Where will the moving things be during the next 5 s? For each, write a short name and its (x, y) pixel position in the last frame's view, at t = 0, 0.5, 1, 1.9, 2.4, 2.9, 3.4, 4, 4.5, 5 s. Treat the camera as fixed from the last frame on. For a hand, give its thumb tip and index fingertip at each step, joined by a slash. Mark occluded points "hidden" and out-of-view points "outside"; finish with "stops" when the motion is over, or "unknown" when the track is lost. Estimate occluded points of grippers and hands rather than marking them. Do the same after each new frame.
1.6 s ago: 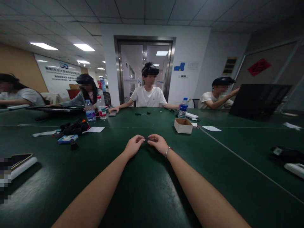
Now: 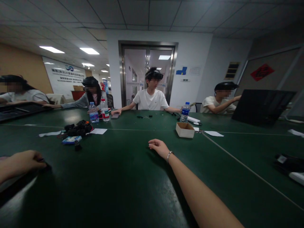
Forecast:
small black adapter with metal plug: (47, 167) hidden hidden (41, 167) stops
small black adapter with metal plug: (77, 147) (77, 147) (106, 146) (149, 145) stops

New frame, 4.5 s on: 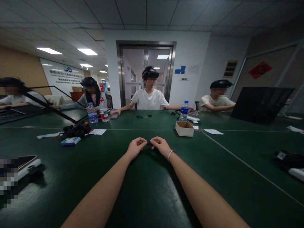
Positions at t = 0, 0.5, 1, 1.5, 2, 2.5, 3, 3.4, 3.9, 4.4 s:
right hand: (150, 141)/(151, 142) (150, 141)/(151, 142) (150, 141)/(151, 142) (150, 141)/(150, 142) (150, 141)/(150, 143) (149, 142)/(150, 142) (147, 150)/(148, 145) stops

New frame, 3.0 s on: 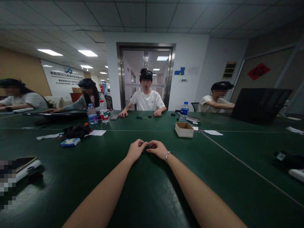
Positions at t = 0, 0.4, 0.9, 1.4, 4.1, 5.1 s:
left hand: (147, 143)/(145, 145) (145, 144)/(146, 140) (147, 145)/(147, 143) (146, 144)/(146, 142) (69, 144)/(60, 147) (65, 148)/(62, 145)

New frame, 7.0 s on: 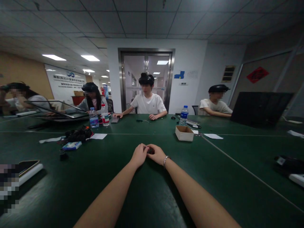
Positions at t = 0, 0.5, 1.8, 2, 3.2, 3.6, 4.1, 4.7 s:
small black adapter with metal plug: (150, 151) (147, 146) (148, 148) (148, 147) (148, 147) stops
left hand: (147, 147)/(148, 149) (144, 147)/(147, 144) (147, 147)/(147, 147) (147, 145)/(147, 149) (148, 148)/(146, 143) (146, 144)/(145, 147) (147, 146)/(145, 143) (146, 143)/(145, 149)
right hand: (146, 155)/(145, 149) (149, 148)/(150, 146) (150, 150)/(151, 145) (150, 150)/(150, 145) (149, 146)/(150, 145) (149, 149)/(150, 145) stops

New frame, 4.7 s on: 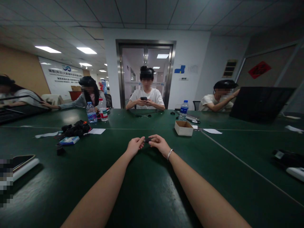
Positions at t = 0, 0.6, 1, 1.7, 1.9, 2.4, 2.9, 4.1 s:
left hand: (145, 137)/(144, 144) (143, 136)/(142, 146) (145, 138)/(144, 139) (145, 138)/(144, 138) (146, 140)/(143, 136) (144, 138)/(145, 138) stops

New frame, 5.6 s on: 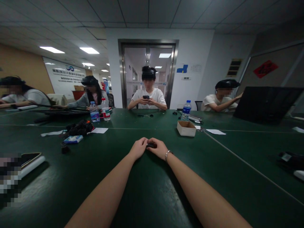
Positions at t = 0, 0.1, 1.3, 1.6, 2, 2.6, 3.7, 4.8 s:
small black adapter with metal plug: (151, 145) (151, 145) (151, 143) (151, 144) (151, 144) (169, 139) (232, 168) (230, 166)
small black adapter with metal plug: (65, 149) (65, 149) (65, 149) (65, 149) (65, 149) (65, 149) hidden (145, 143)
left hand: (148, 140)/(149, 144) (148, 140)/(149, 143) (148, 140)/(147, 144) (148, 139)/(147, 145) (148, 138)/(147, 146) (134, 143)/(132, 146) (92, 144)/(95, 141) (149, 146)/(148, 144)
right hand: (148, 149)/(148, 144) (148, 149)/(148, 144) (148, 144)/(148, 142) (148, 145)/(147, 142) (148, 146)/(147, 142) (168, 137)/(168, 141) (231, 166)/(232, 163) (184, 155)/(181, 149)

